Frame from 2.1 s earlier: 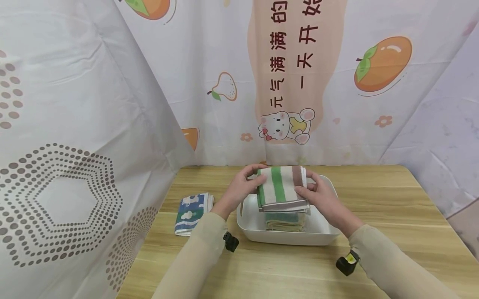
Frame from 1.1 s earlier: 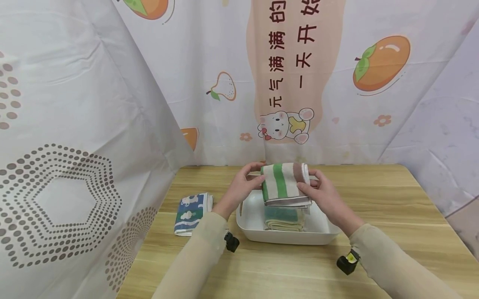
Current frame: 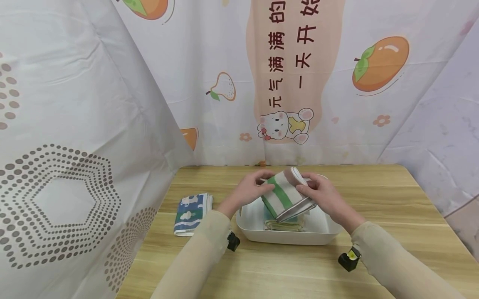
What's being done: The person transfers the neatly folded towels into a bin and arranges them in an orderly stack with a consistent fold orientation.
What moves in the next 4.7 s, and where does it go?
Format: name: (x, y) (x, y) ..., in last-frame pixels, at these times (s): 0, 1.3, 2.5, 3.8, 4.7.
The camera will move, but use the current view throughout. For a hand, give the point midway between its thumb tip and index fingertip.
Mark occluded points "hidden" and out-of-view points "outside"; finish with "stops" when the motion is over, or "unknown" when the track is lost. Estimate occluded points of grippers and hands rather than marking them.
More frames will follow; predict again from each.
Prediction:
green, white and brown striped towel: (287, 194) (287, 196) (285, 191) (284, 179) (285, 182)
left hand: (275, 181) (280, 184) (274, 178) (270, 169) (275, 176)
right hand: (295, 182) (293, 182) (297, 180) (302, 174) (296, 180)

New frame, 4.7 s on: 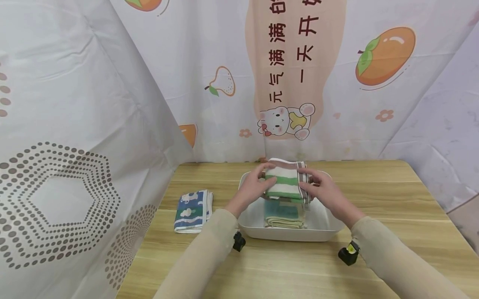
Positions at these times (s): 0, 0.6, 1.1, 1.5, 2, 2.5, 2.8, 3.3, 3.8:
left hand: (276, 173) (276, 179) (278, 182) (276, 180) stops
right hand: (297, 177) (297, 182) (299, 182) (304, 178) (303, 182) (301, 189) stops

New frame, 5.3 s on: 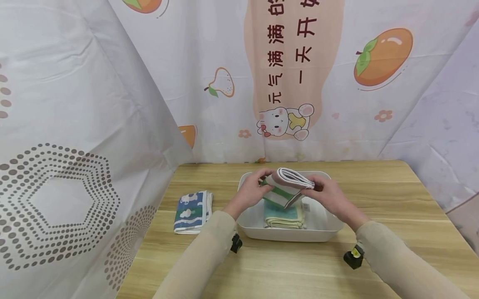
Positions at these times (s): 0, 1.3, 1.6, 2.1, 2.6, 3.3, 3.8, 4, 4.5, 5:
green, white and brown striped towel: (286, 187) (285, 183) (283, 185) (278, 185) (280, 186) (284, 189) (287, 199) (287, 203) (285, 207) (284, 207)
left hand: (275, 180) (266, 173) (270, 174) (268, 174) (271, 174) (274, 179) (275, 187) (275, 191) (274, 197) (274, 197)
right hand: (301, 189) (298, 191) (296, 196) (295, 200) (298, 185) (302, 180) (303, 187) (301, 191) (297, 201) (298, 202)

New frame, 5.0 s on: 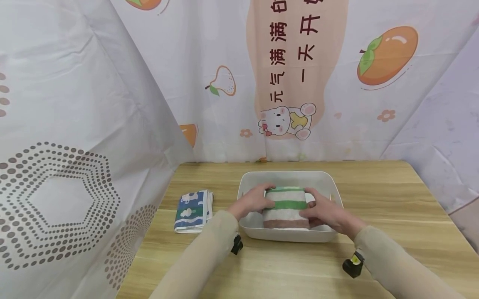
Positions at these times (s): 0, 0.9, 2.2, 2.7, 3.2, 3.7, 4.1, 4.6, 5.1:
green, white and brown striped towel: (285, 207) (284, 197) (288, 187) (288, 190) (286, 195) (286, 200) stops
left hand: (275, 197) (273, 186) (277, 171) (274, 178) (276, 190) (280, 198) (278, 202) (278, 203) (272, 198)
right hand: (299, 202) (300, 188) (302, 181) (306, 185) (298, 195) (294, 202) (295, 206) (296, 207) (303, 198)

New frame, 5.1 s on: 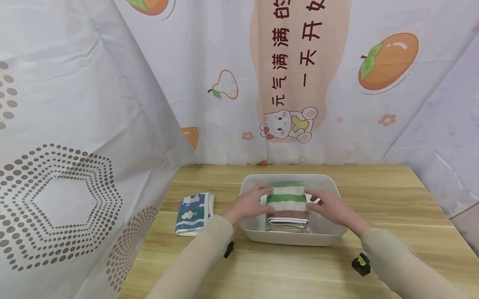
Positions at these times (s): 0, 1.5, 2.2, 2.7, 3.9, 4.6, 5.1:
blue patterned towel: (195, 213) (195, 213) (195, 213) (195, 214) (197, 213) (200, 214) (205, 215)
left hand: (274, 201) (216, 186) (194, 191) (182, 200) (181, 214) (186, 215) (194, 214)
right hand: (304, 201) (339, 201) stops

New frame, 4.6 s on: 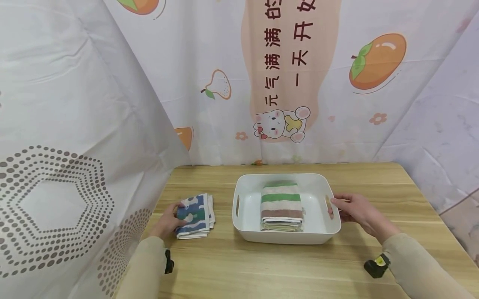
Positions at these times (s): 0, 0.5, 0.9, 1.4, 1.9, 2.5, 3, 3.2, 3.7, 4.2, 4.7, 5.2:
blue patterned towel: (195, 215) (199, 216) (200, 211) (200, 200) (206, 189) (216, 178) (229, 176) (234, 176) (245, 176) (262, 177) (272, 181) (277, 186)
left hand: (181, 217) (189, 215) (190, 204) (190, 192) (196, 181) (205, 171) (218, 168) (222, 168) (234, 168) (250, 168) (261, 172) (266, 180)
right hand: (333, 201) (333, 201) (332, 201) (332, 201) (333, 201) (333, 200) (332, 200) (331, 199) (332, 189) (304, 182) (295, 176) (299, 174)

